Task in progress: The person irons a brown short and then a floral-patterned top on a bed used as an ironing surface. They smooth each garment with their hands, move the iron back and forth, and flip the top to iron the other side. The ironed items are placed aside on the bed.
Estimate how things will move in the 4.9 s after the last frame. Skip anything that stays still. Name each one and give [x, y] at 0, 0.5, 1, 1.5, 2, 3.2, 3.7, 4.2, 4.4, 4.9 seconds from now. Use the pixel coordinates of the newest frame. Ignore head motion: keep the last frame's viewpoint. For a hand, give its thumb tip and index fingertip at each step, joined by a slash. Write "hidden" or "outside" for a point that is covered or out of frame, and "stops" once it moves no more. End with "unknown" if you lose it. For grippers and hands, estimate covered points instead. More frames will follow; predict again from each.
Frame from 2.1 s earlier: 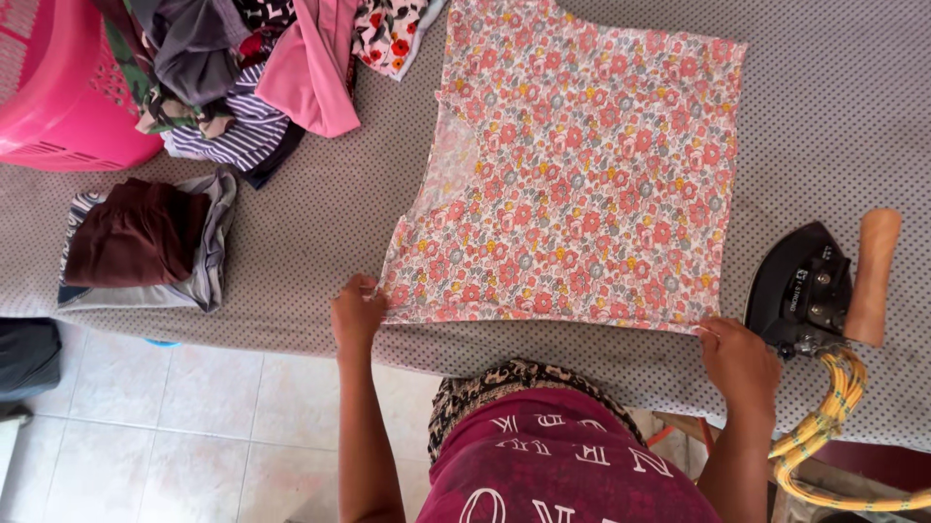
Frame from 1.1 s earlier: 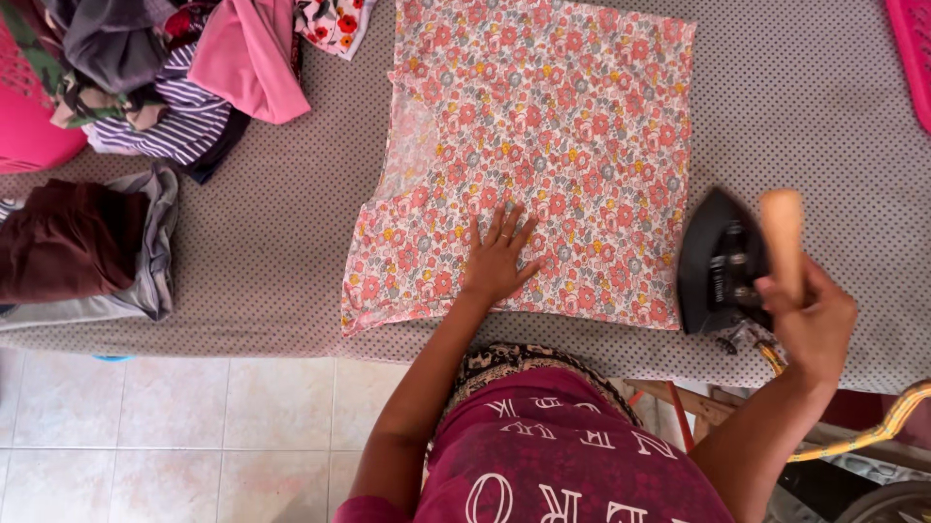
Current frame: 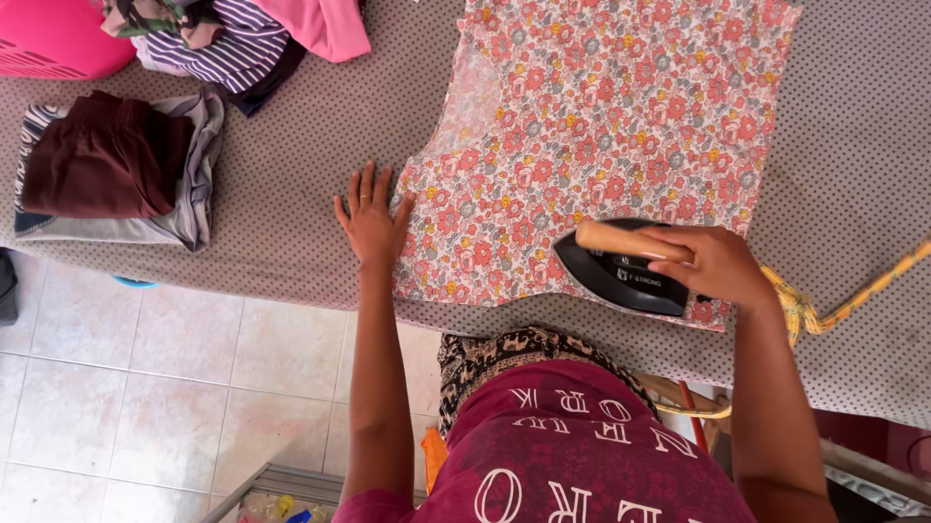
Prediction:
black iron with wooden handle: [626, 266] [591, 250] [539, 235] [488, 218] [475, 254] [670, 244] [749, 156] [758, 119] [764, 118] [775, 67]
left hand: [410, 197]/[387, 176] [404, 193]/[391, 198] [400, 187]/[389, 194] [399, 187]/[387, 196] [394, 183]/[383, 190] [451, 186]/[430, 159] [509, 197]/[483, 159] [508, 199]/[486, 163] [518, 196]/[493, 159] [560, 169]/[539, 127]
right hand: [650, 267]/[647, 229] [612, 249]/[606, 208] [556, 233]/[547, 198] [499, 209]/[491, 174] [487, 260]/[472, 227] [704, 238]/[722, 204] [783, 145]/[806, 119] [795, 105]/[821, 97] [798, 100]/[820, 84] [814, 46]/[844, 35]

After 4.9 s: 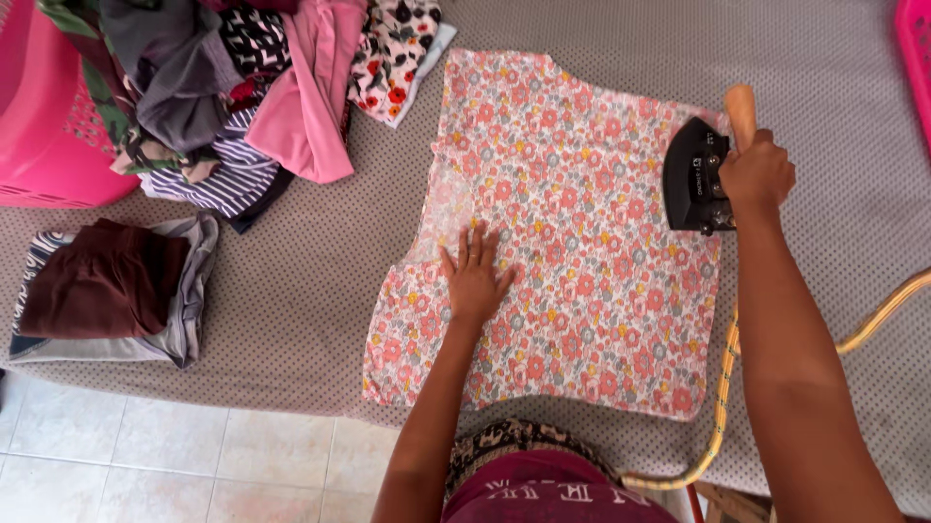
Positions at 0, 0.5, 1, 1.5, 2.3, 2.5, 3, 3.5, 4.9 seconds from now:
black iron with wooden handle: [704, 171] [656, 199] [634, 170] [581, 275] [579, 146] [579, 122] [545, 88] [511, 81] [657, 137]
left hand: [514, 267]/[493, 231] [515, 271]/[491, 233] [513, 268]/[490, 231] [508, 267]/[487, 230] [468, 174]/[451, 139] [457, 166]/[437, 134] [454, 167]/[434, 135] [452, 171]/[436, 138] [451, 170]/[443, 145]
right hand: [732, 156]/[755, 147] [667, 186]/[675, 157] [637, 151]/[651, 132] [589, 271]/[583, 246] [595, 123]/[611, 103] [592, 99]/[611, 84] [559, 63]/[573, 46] [518, 59]/[527, 35] [675, 119]/[697, 107]

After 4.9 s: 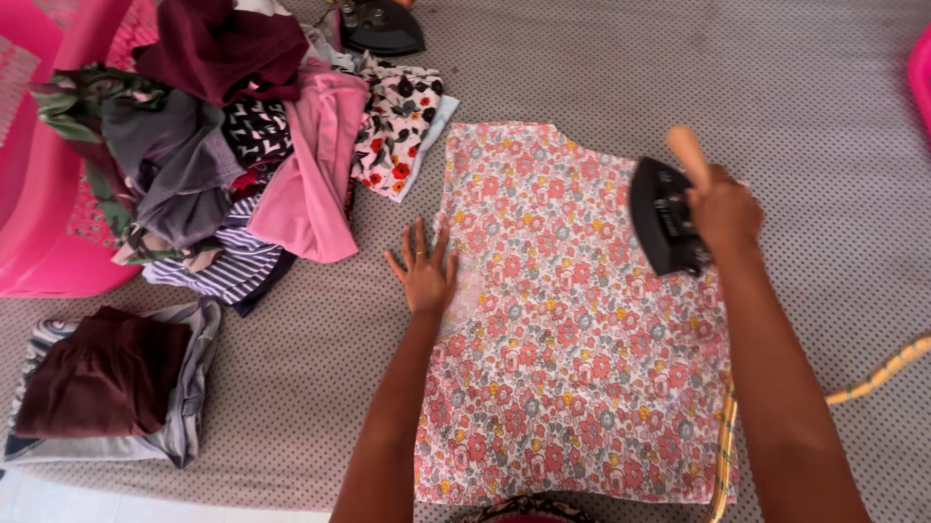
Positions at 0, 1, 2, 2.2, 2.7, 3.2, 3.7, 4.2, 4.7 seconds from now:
black iron with wooden handle: [671, 211] [688, 290] [700, 371] [698, 400] [713, 314] [679, 423] [651, 479] [654, 390] [588, 464]
left hand: [454, 253]/[445, 228] [470, 268]/[457, 240] outside [656, 517]/outside outside outside [471, 423]/[446, 381] [431, 399]/[403, 362] [390, 389]/[381, 366]
right hand: [688, 193]/[712, 181] [706, 276]/[716, 250] [722, 369]/[721, 339] [723, 394]/[725, 369] [734, 304]/[766, 282] [711, 429]/[698, 388] [670, 484]/[679, 457] [669, 387]/[682, 367] [609, 470]/[609, 440]

